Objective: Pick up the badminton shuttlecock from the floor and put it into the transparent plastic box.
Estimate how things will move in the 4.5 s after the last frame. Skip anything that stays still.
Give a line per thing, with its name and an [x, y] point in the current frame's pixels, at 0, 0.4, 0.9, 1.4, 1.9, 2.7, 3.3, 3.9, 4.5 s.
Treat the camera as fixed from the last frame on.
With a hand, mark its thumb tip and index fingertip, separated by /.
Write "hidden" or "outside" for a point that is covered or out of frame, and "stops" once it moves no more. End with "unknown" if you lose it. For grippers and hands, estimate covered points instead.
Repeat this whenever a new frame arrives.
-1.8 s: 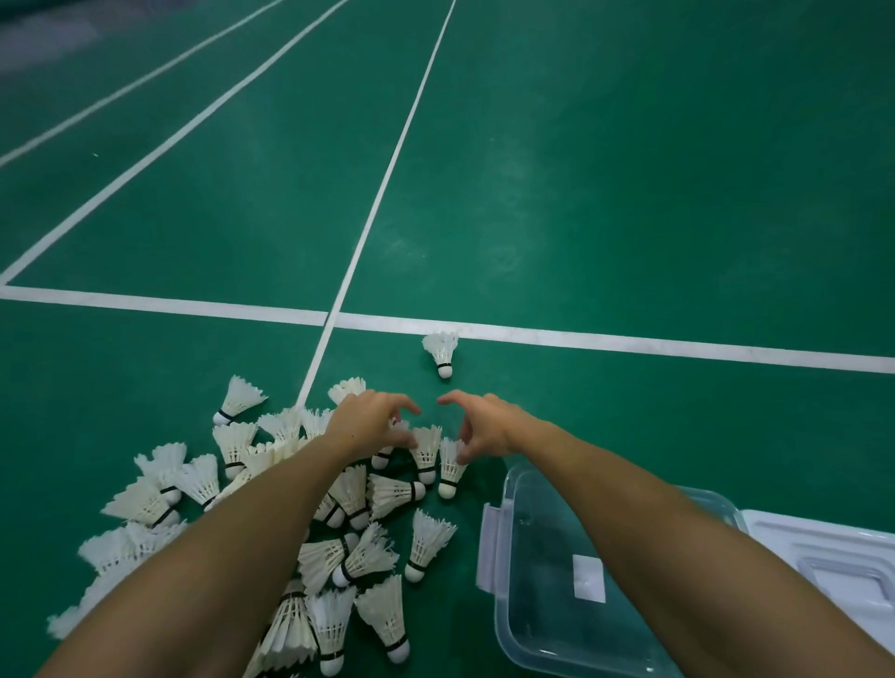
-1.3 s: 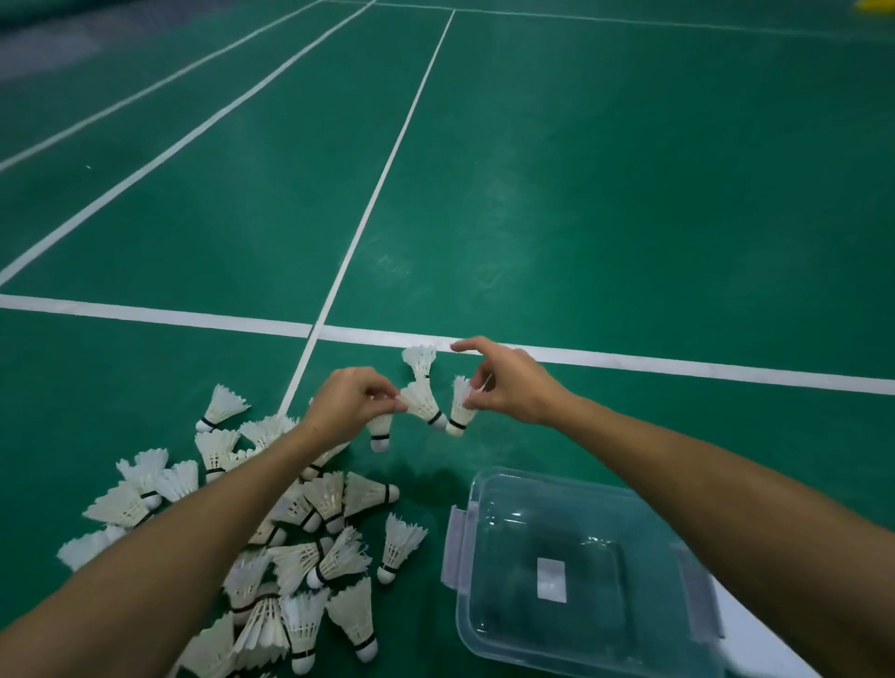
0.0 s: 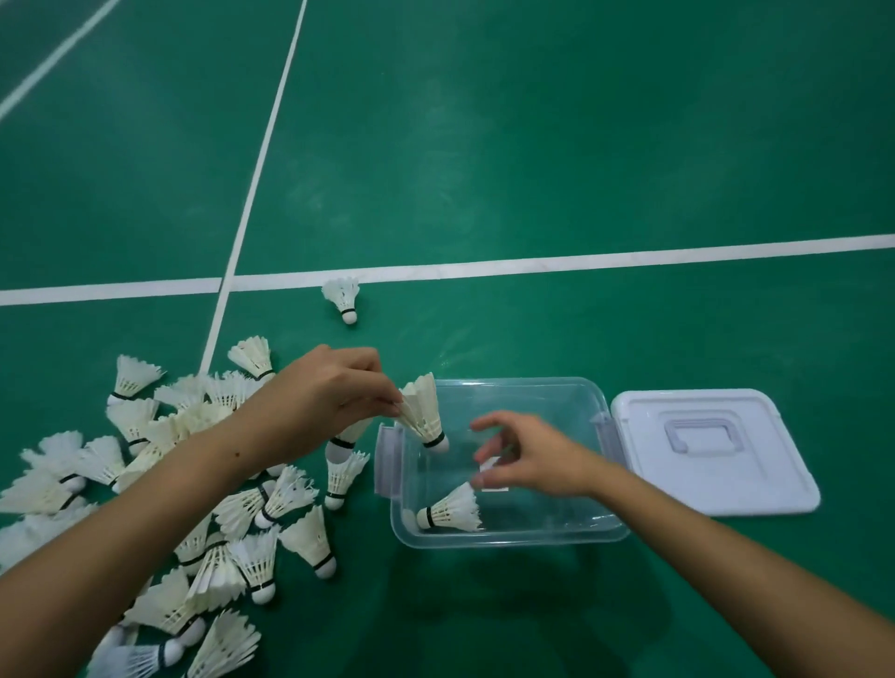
white feather shuttlecock: [422, 412] [486, 426] [506, 475] [467, 506] stops
white feather shuttlecock: [348, 436] [410, 430] [411, 442] [435, 442] [504, 457] [501, 508] stops
white feather shuttlecock: [302, 423] [302, 423] [302, 423] [302, 423] [302, 423] [302, 423] [302, 423] [302, 423] [278, 427]
white feather shuttlecock: hidden hidden hidden hidden [234, 456] [234, 456] [234, 456] [244, 464] [252, 470]
left hand: [401, 403]/[401, 405] [478, 411]/[475, 409] [469, 420]/[474, 396] [462, 431]/[469, 401] [523, 446]/[513, 402] [480, 521]/[490, 456] [491, 482]/[491, 418] [249, 446]/[231, 395] [267, 444]/[266, 408]
right hand: [472, 487]/[471, 426] [490, 425]/[486, 375] [513, 481]/[501, 416] [476, 523]/[466, 447] [506, 460]/[513, 396] [518, 521]/[498, 444] [515, 515]/[510, 446] [291, 404]/[288, 351] [299, 419]/[260, 394]

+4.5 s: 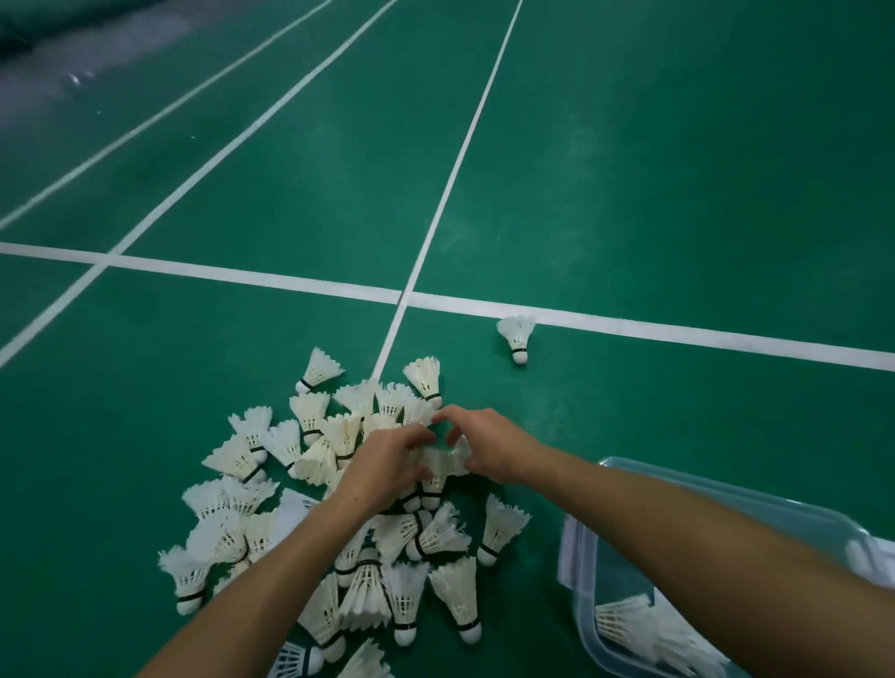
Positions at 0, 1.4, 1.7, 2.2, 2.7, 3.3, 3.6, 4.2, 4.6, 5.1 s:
white feather shuttlecock: [450, 460] [815, 600] [805, 613] [735, 633] [713, 643] stops
white feather shuttlecock: [432, 484] [661, 594] [646, 625] [636, 624] [655, 619] [781, 598] [811, 613] [866, 650] [804, 639] [743, 644]
white feather shuttlecock: [411, 493] hidden hidden hidden hidden [684, 594] [684, 599] hidden hidden hidden
left hand: [432, 472]/[436, 434] [721, 644]/[726, 574] outside/[688, 610] [699, 660]/[681, 603] [745, 666]/[715, 578] [858, 602]/[811, 534] [830, 578]/[794, 531] outside/[711, 611] [704, 642]/[698, 578] [723, 674]/[728, 608]
right hand: [470, 456]/[436, 419] [832, 608]/[851, 532] [826, 630]/[824, 545] [773, 654]/[756, 563] outside/[724, 587] [769, 631]/[776, 600] [826, 641]/[822, 635] [848, 661]/[872, 571] [791, 647]/[798, 566] [761, 665]/[746, 563]

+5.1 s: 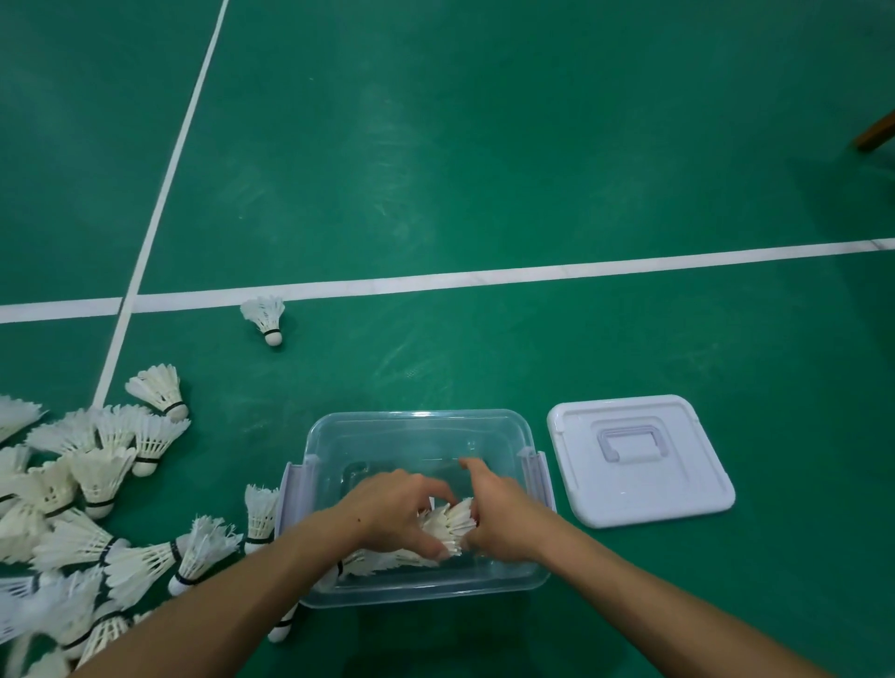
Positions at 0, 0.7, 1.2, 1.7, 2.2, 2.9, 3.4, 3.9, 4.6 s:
white feather shuttlecock: [453, 524] [466, 532] [466, 532] [469, 531] [443, 510] [454, 534] [463, 541] stops
white feather shuttlecock: hidden hidden [406, 495] [495, 475] [495, 479] [481, 536] stops
white feather shuttlecock: [204, 551] [204, 551] [204, 551] [204, 551] [204, 551] [204, 551] [204, 551] [204, 551] [213, 568]
white feather shuttlecock: [143, 568] [143, 568] [143, 568] [143, 568] [143, 568] [143, 568] [143, 568] [143, 568] [187, 551]
left hand: [449, 553]/[458, 500] [472, 476]/[464, 429] [450, 383]/[445, 397] [480, 564]/[474, 504] [442, 537]/[441, 493] [467, 558]/[469, 508] [465, 509]/[453, 450] [103, 530]/[83, 453] [218, 567]/[205, 508]
right hand: [468, 533]/[460, 460] [486, 479]/[472, 437] [434, 493]/[435, 437] [522, 480]/[525, 438] [517, 484]/[515, 440] [496, 512]/[487, 448] [496, 442]/[494, 393] [223, 447]/[209, 387] [253, 502]/[206, 459]

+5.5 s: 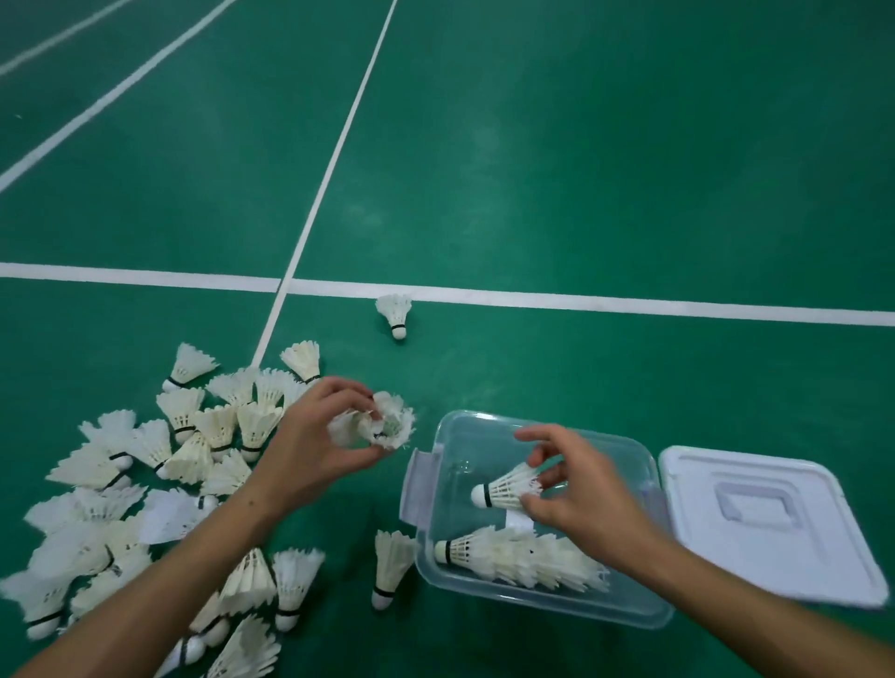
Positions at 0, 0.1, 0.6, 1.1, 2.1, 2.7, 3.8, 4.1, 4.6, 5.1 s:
white feather shuttlecock: [508, 489] [494, 492] [472, 502] stops
white feather shuttlecock: [387, 421] [408, 405] [468, 416] [531, 437] [497, 500] [499, 508] stops
white feather shuttlecock: [347, 426] [363, 410] [424, 413] [500, 425] [481, 427] [546, 456] [543, 497] [522, 506] stops
left hand: [386, 456]/[379, 422] [406, 439]/[398, 402] [462, 450]/[457, 409] [536, 465]/[523, 424] [505, 443]/[491, 409] [537, 456]/[536, 427] [490, 505]/[502, 484] [485, 502]/[501, 483] [533, 495]/[525, 445] [322, 450]/[303, 391]
right hand: [527, 501]/[515, 442] [505, 503]/[499, 453] [486, 512]/[493, 471] [537, 475]/[540, 441] [501, 513]/[500, 462] [561, 464]/[566, 435] [558, 509]/[554, 472] [528, 523]/[529, 476] [540, 512]/[551, 456] [353, 446]/[362, 394]

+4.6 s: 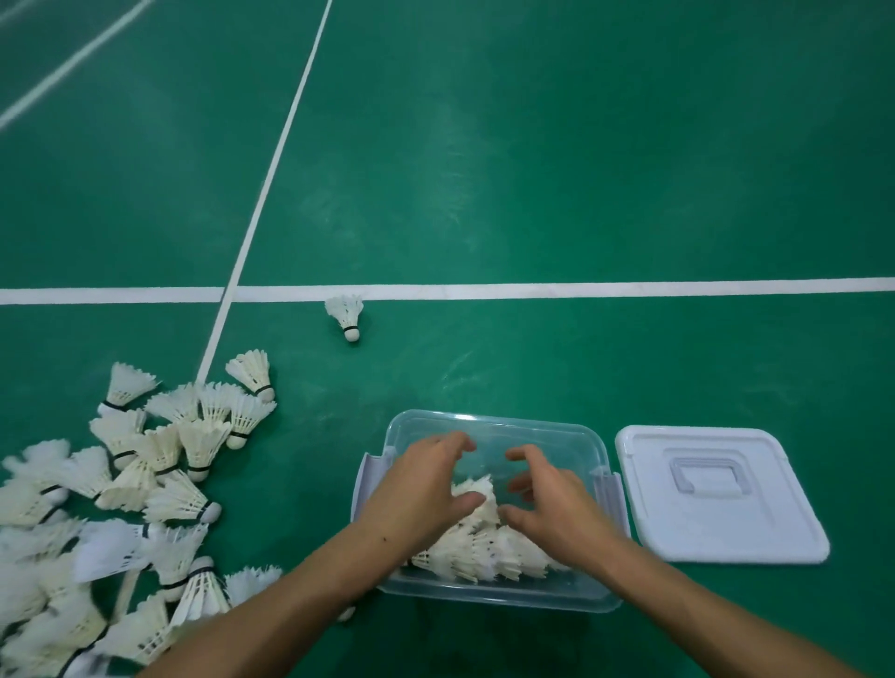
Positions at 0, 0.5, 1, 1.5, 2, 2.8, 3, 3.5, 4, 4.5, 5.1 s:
white feather shuttlecock: [203, 446] [203, 446] [203, 446] [213, 436] [356, 386] [531, 480] [518, 481] [497, 494] [501, 493] stops
white feather shuttlecock: [180, 500] [180, 500] [180, 500] [180, 500] [194, 504] [446, 450] [450, 453] [453, 467] [494, 472] [555, 470] [556, 472]
white feather shuttlecock: [159, 449] [159, 449] [159, 449] [180, 457] [254, 435] [413, 387] [415, 390] [419, 405] [473, 406] [456, 465] hidden
left hand: [485, 490]/[476, 439] [254, 468]/[230, 407] [163, 472]/[143, 422] [197, 501]/[185, 429] [201, 509]/[215, 470] [441, 473]/[450, 427] [445, 477]/[451, 431] [445, 487]/[455, 442] [483, 490]/[506, 449] [507, 470]/[484, 463] [517, 500]/[511, 454]
right hand: [495, 506]/[505, 448] [287, 460]/[295, 405] [210, 458]/[206, 417] [225, 436]/[203, 403] [365, 404]/[351, 350] [533, 488]/[531, 435] [541, 490]/[525, 438] [509, 512]/[504, 459] [501, 483]/[506, 418] [540, 488]/[556, 448] [556, 467]/[565, 473]

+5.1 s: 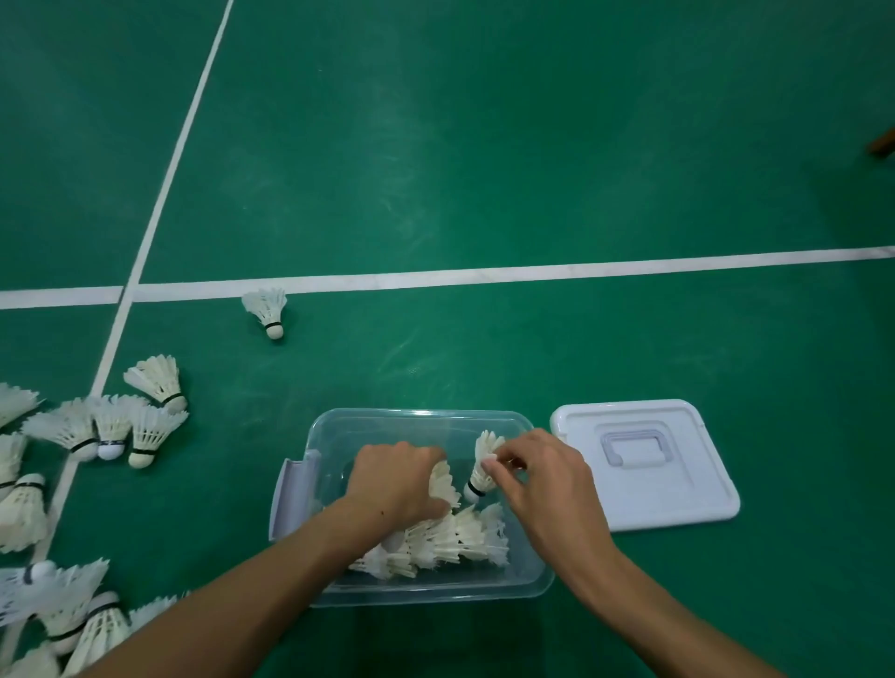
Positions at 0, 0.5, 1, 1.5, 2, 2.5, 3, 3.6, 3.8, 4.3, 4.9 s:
white feather shuttlecock: [442, 484] [431, 483] hidden hidden hidden hidden hidden hidden hidden [399, 509] hidden
white feather shuttlecock: [484, 464] [467, 465] [442, 481] [444, 484] [445, 488] [445, 488] [445, 488] [445, 488] [445, 488] [445, 488] hidden
white feather shuttlecock: hidden hidden hidden [417, 479] [485, 451] [488, 454] [451, 479] [470, 484] [467, 481] [443, 506] hidden
left hand: [452, 494]/[446, 447] [442, 490]/[438, 446] [448, 490]/[445, 444] [443, 496]/[455, 407] [466, 478]/[447, 421] [470, 490]/[453, 457] [459, 506]/[445, 460] [471, 497]/[463, 451] [474, 499]/[459, 437] [237, 467]/[198, 364] [53, 456]/[15, 397]
right hand: [485, 459]/[494, 463] [480, 461]/[478, 435] [462, 481]/[467, 448] [436, 491]/[427, 469] [505, 462]/[510, 469] [491, 466]/[502, 471] [469, 477]/[470, 482] [491, 463]/[485, 433] [484, 468]/[486, 435] [307, 440]/[316, 379] [111, 443]/[121, 400]

